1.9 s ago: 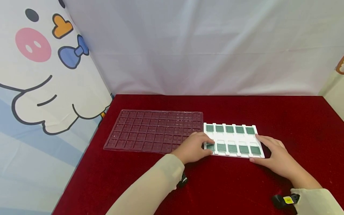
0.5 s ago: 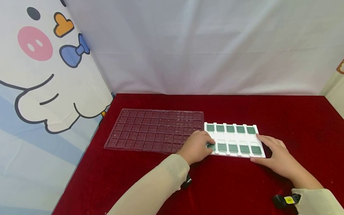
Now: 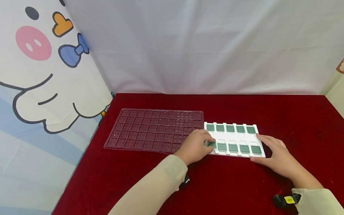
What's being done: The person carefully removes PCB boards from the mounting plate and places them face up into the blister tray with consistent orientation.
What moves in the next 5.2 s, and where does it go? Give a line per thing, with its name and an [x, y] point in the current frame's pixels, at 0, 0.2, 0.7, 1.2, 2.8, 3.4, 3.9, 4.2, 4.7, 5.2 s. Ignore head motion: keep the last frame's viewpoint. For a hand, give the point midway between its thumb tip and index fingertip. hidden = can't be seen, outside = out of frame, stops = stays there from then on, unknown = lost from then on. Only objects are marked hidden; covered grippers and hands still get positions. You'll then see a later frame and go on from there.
small green square PCB: [212, 145] [210, 143] [204, 143] [200, 144] [196, 148] [197, 148] [197, 147] [197, 147] hidden hidden
left hand: [209, 142] [207, 141] [202, 140] [199, 141] [195, 145] [195, 146] [198, 145] [200, 144] [206, 143] [213, 143]

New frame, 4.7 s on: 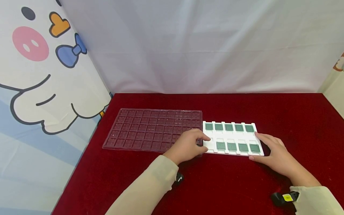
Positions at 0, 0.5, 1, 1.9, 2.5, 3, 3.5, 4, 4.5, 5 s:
left hand: [204, 142] [211, 142] [217, 142] [221, 143] [219, 144] stops

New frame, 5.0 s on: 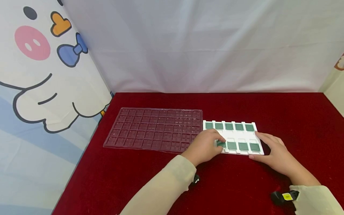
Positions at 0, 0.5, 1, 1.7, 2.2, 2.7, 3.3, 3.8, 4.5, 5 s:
small green square PCB: [221, 144] [216, 143] [209, 143] [201, 141] [195, 141] [189, 141] [186, 143] [185, 144] stops
left hand: [218, 143] [213, 141] [207, 141] [199, 140] [193, 140] [188, 140] [185, 141] [184, 142] stops

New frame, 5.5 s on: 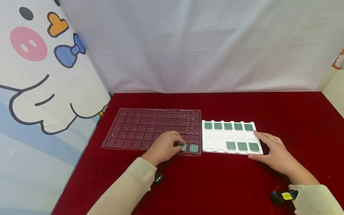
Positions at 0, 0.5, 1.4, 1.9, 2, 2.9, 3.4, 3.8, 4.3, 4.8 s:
left hand: [181, 143] [183, 143] [195, 142] [202, 141] [204, 142] [215, 142] [221, 144] [226, 146] [232, 145] [236, 145]

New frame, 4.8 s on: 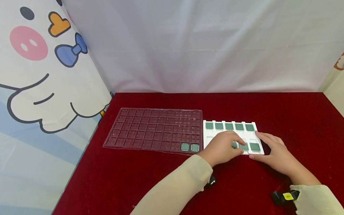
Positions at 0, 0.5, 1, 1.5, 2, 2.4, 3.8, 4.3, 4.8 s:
small green square PCB: [233, 145] [233, 145] [233, 145] [232, 145] [232, 145] [232, 145] [230, 144] [223, 143] [217, 143]
left hand: [238, 145] [234, 145] [231, 144] [230, 144] [229, 144] [229, 144] [226, 143] [220, 142] [215, 142]

